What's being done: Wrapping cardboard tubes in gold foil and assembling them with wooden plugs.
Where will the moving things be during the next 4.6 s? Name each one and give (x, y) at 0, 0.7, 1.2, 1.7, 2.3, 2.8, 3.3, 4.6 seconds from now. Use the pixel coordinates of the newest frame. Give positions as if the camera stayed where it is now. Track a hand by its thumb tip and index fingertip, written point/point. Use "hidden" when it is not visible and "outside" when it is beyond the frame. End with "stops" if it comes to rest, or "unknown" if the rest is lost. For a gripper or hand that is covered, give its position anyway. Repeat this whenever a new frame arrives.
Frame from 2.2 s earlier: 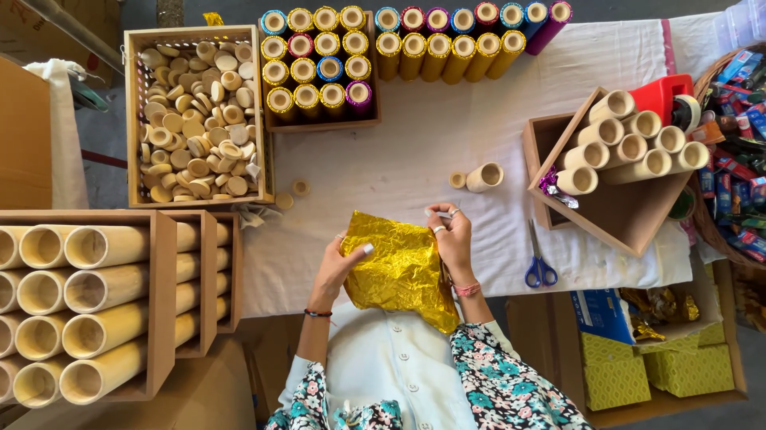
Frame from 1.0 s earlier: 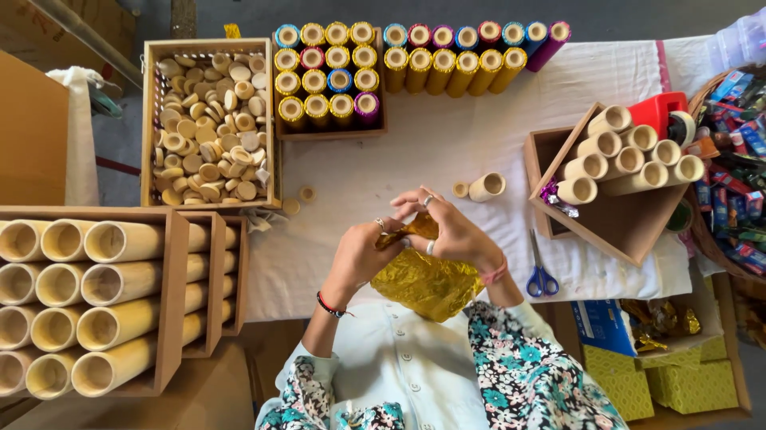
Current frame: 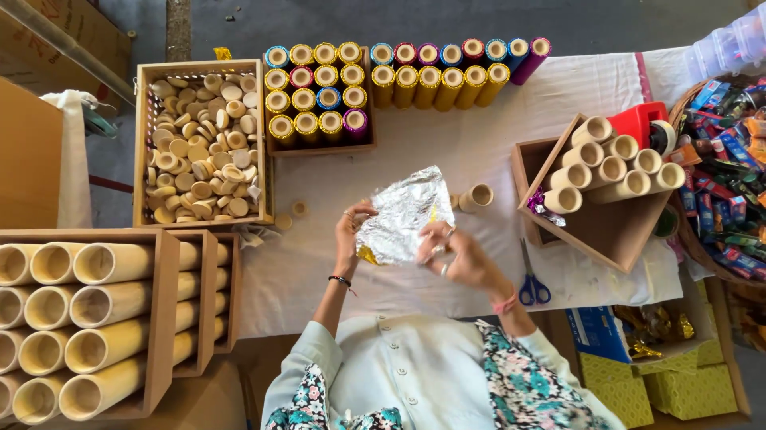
gold foil sheet with silver back: (406, 219) (402, 232) (412, 226) (397, 245) (388, 255) (394, 230) (418, 279) (432, 292)
left hand: (373, 220)/(373, 212) (398, 248)/(400, 226) (408, 287)/(409, 250) (398, 278)/(398, 272) (364, 270)/(367, 246) (402, 247)/(396, 232) (410, 254)/(409, 223) (419, 268)/(406, 201)
right hand: (422, 263)/(422, 233) (415, 283)/(413, 268) (416, 275)/(419, 257) (419, 266)/(431, 244) (425, 232)/(439, 206) (403, 275)/(419, 240) (424, 261)/(419, 249) (426, 247)/(422, 245)

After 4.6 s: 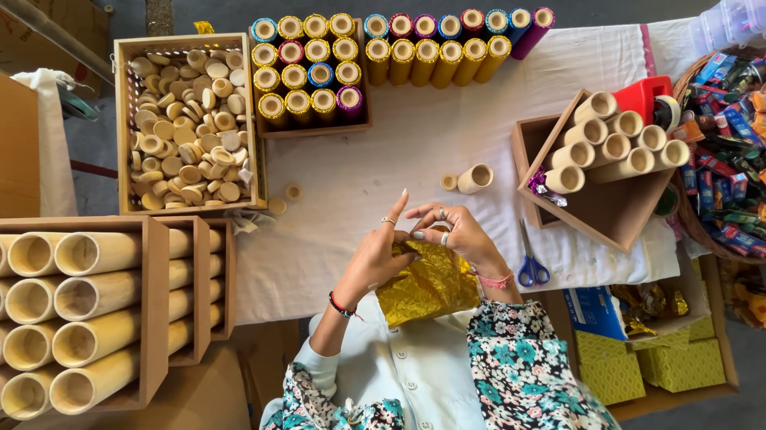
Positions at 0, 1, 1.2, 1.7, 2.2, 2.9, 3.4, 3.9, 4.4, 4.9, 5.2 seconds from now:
gold foil sheet with silver back: (427, 282) (423, 258) (423, 235) (400, 215) (392, 222) (407, 229) (406, 231) (399, 223) (403, 226) (404, 207) (404, 207)
cardboard tube: (475, 179) (475, 179) (475, 179) (475, 174) (451, 210) hidden hidden (399, 237) (400, 236) (398, 229) (398, 230)
left hand: (414, 258)/(400, 189) (394, 240)/(378, 206) (405, 234)/(385, 203) (381, 213)/(384, 210) (372, 216)/(373, 218) (388, 274)/(382, 252) (378, 261)/(385, 254) (378, 245)/(373, 234) (361, 223)/(351, 220) (384, 243)/(392, 218) (386, 239)/(395, 215)
right hand: (421, 236)/(417, 234) (429, 218)/(430, 201) (443, 193)/(451, 179) (458, 182)/(474, 161) (453, 229)/(471, 203) (410, 247)/(412, 228) (414, 251)/(410, 230) (408, 246)/(406, 223) (408, 233)/(404, 226) (408, 221)/(404, 216) (419, 218)/(421, 211)

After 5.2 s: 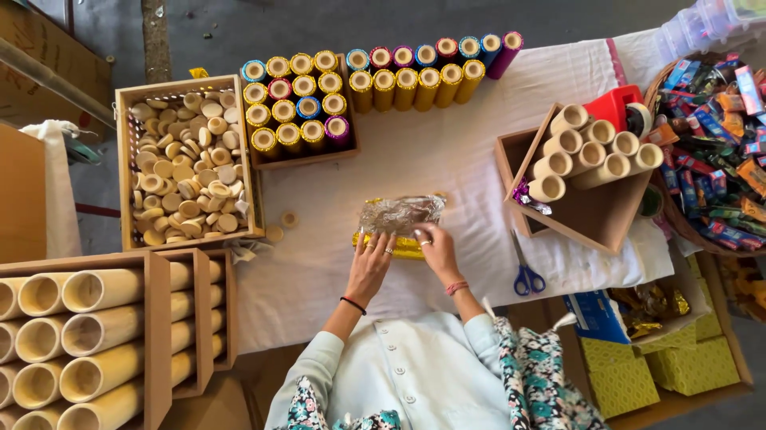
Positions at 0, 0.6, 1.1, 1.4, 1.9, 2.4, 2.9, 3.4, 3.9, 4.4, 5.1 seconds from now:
gold foil sheet with silver back: (400, 222) (399, 224) (396, 230) (392, 238) (392, 247) (391, 262) (389, 255) stops
cardboard tube: (395, 245) (397, 247) (396, 245) (392, 246) (392, 250) (391, 261) (389, 255) stops
left hand: (384, 254)/(391, 231) (387, 254)/(392, 238) (384, 254)/(391, 233) (384, 251)/(389, 244) (373, 246)/(371, 211) (375, 274)/(374, 267) (381, 268)/(384, 262) (380, 261)/(382, 257) (372, 263)/(367, 248) (385, 262)/(384, 260) (385, 267)/(386, 254)
right hand: (415, 233)/(417, 226) (413, 228)/(412, 217) (409, 232)/(418, 233) (407, 255)/(415, 248) (409, 261)/(410, 248) (415, 266)/(405, 257) (414, 262)/(405, 255) (419, 266)/(405, 252) (419, 264)/(407, 252) (420, 263)/(406, 252) (410, 261)/(402, 256)

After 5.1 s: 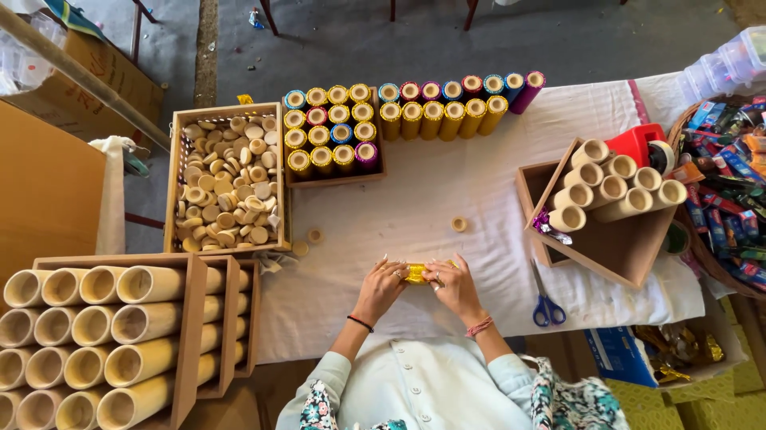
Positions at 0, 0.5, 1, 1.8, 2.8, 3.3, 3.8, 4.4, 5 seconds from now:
gold foil sheet with silver back: (415, 274) (417, 269) (418, 272) (414, 272) (413, 270) (411, 271) (413, 272) (413, 272) (405, 290)
cardboard tube: (415, 274) (417, 269) (418, 272) (414, 272) (413, 270) (411, 271) (413, 272) (413, 272) (405, 290)
left hand: (406, 284)/(407, 272) (403, 277)/(405, 265) (403, 282)/(406, 260) (405, 285)/(401, 258) (411, 283)/(409, 271) (410, 284)/(409, 269) (408, 283)/(409, 269) (408, 286)/(397, 258) (396, 286)/(396, 277)
right hand: (430, 280)/(423, 275) (423, 286)/(422, 269) (425, 280)/(423, 263) (429, 285)/(423, 265) (418, 270)/(418, 259) (419, 261)/(421, 259) (415, 281)/(416, 270) (417, 287)/(420, 270) (418, 301)/(403, 295)

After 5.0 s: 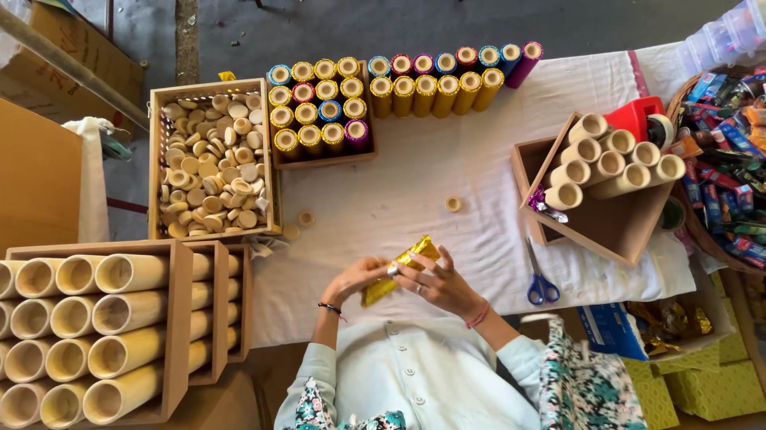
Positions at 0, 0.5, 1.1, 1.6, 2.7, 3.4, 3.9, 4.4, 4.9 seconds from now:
gold foil sheet with silver back: (399, 270) (409, 252) (430, 250) (429, 250) (424, 250) (415, 250) (421, 251) (408, 258) (415, 261)
cardboard tube: (399, 270) (409, 256) (430, 250) (429, 250) (424, 250) (415, 250) (421, 251) (407, 260) (413, 263)
left hand: (390, 267)/(390, 257) (422, 290)/(413, 266) (407, 267)/(416, 288) (415, 278)/(421, 299) (399, 285)/(410, 290) (405, 274)/(408, 296) (395, 291)/(403, 276) (416, 298)/(416, 290) (416, 291)/(408, 279)
right hand: (412, 282)/(397, 275) (433, 265)/(448, 246) (440, 240)/(428, 237) (438, 239)/(426, 241) (437, 238)/(425, 240) (424, 242)/(413, 241) (422, 257)/(420, 244) (413, 282)/(434, 230) (433, 245)/(432, 247)

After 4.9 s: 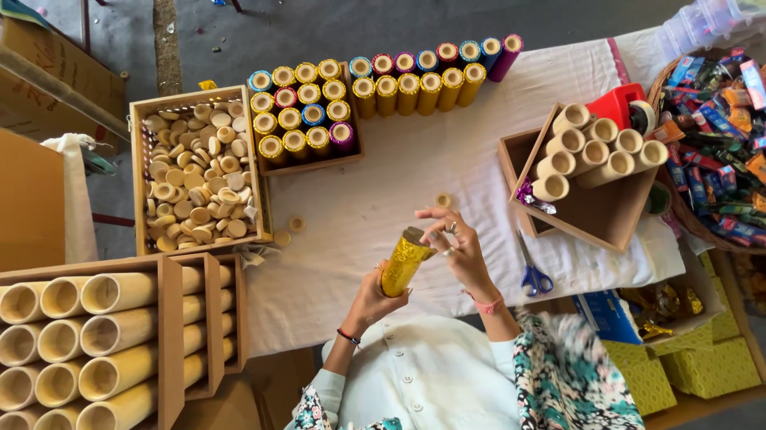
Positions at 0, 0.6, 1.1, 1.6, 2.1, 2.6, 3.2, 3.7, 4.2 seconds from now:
gold foil sheet with silver back: (406, 262) (419, 263) (431, 273) (435, 279) (435, 285) (432, 290) (428, 288) (437, 290) (434, 281)
cardboard tube: (405, 264) (419, 268) (431, 276) (435, 284) (435, 287) (433, 291) (428, 288) (437, 290) (434, 281)
left hand: (409, 292)/(400, 280) (431, 298)/(425, 283) (449, 308)/(440, 294) (449, 320)/(449, 304) (448, 325)/(455, 307) (432, 321)/(448, 313) (421, 309)/(440, 306) (432, 302)/(458, 285) (443, 300)/(451, 287)
right hand: (420, 245)/(421, 247) (426, 261)/(427, 243) (433, 267)/(443, 246) (436, 274)/(443, 260) (442, 260)/(443, 260) (445, 261)/(442, 259) (437, 254)/(434, 249) (443, 250)/(438, 254) (444, 246)/(441, 246)

